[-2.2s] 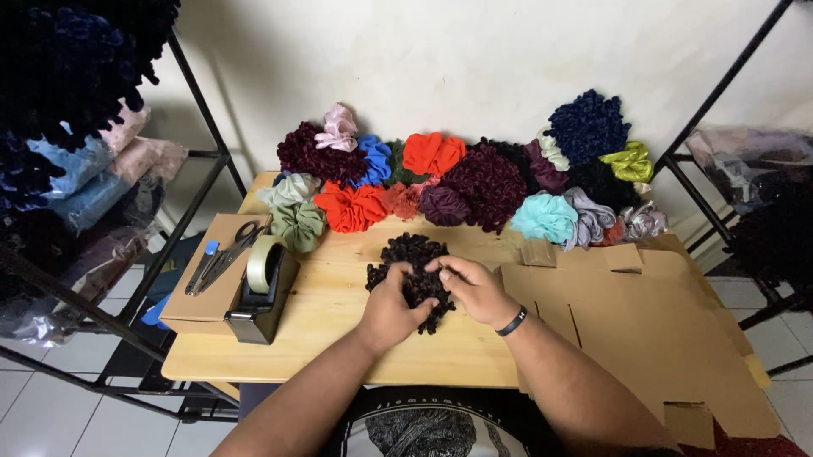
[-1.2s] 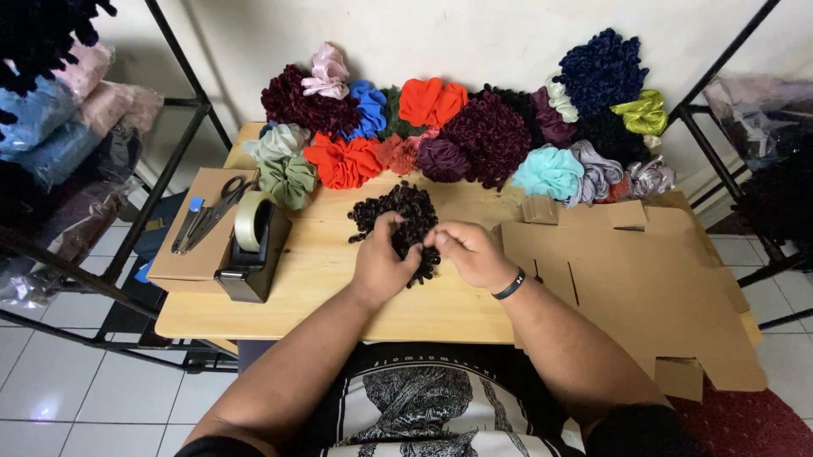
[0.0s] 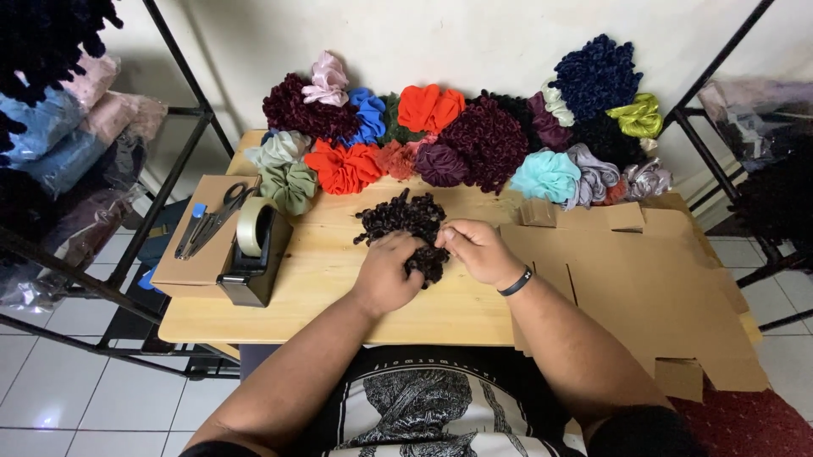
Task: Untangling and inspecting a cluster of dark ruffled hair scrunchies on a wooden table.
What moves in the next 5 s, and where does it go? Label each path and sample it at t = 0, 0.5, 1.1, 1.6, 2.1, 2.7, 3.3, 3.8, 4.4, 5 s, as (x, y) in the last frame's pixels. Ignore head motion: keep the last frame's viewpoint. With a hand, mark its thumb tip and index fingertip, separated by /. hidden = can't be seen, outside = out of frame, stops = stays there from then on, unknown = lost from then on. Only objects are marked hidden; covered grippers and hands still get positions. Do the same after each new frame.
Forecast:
dark brown ruffled scrunchie: (405, 234) (408, 234) (407, 239) (405, 234) (408, 238) (411, 225) (417, 214) (415, 224) stops
small black thread snips: hidden (452, 239) hidden hidden (447, 244) (465, 225) (464, 216) (472, 205) hidden hidden
left hand: (418, 266)/(425, 245) (428, 262)/(412, 217) (429, 257)/(427, 247) (419, 255)/(424, 237) (424, 262)/(411, 225) (402, 210)/(414, 217) (426, 229)/(433, 192) (419, 216)/(431, 228) (429, 244)/(412, 207) (423, 241)/(426, 236)
right hand: (446, 230)/(436, 242) (441, 236)/(435, 229) (449, 232)/(435, 227) (443, 237)/(432, 247) (434, 240)/(425, 235) (463, 216)/(447, 198) (460, 212)/(445, 209) (469, 199)/(451, 185) (430, 240)/(418, 241) (444, 223)/(434, 231)

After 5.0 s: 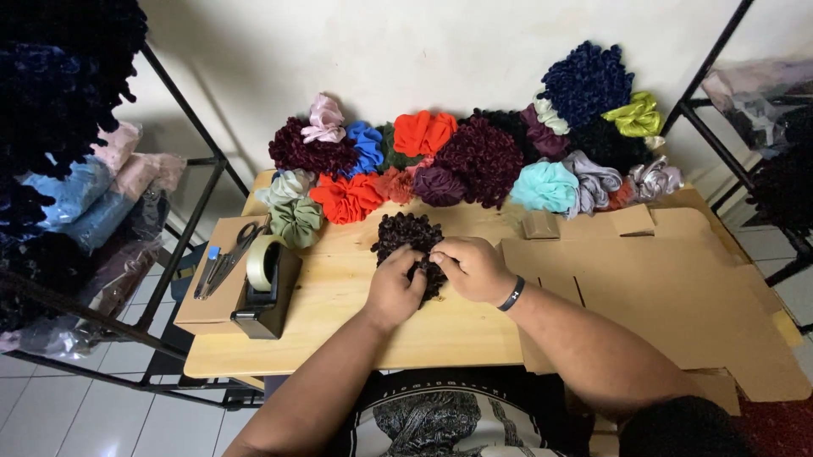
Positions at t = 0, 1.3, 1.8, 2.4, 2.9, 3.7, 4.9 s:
left hand: (422, 266)/(425, 260) (428, 283)/(433, 271) (431, 281)/(433, 266) (433, 278)/(433, 257) (429, 283)/(419, 243) (422, 277)/(427, 254) (443, 291)/(443, 273)
right hand: (438, 247)/(429, 256) (440, 242)/(431, 244) (436, 247)/(430, 245) (441, 247)/(428, 251) (435, 267)/(428, 254) (440, 251)/(433, 238) (438, 256)/(433, 252)

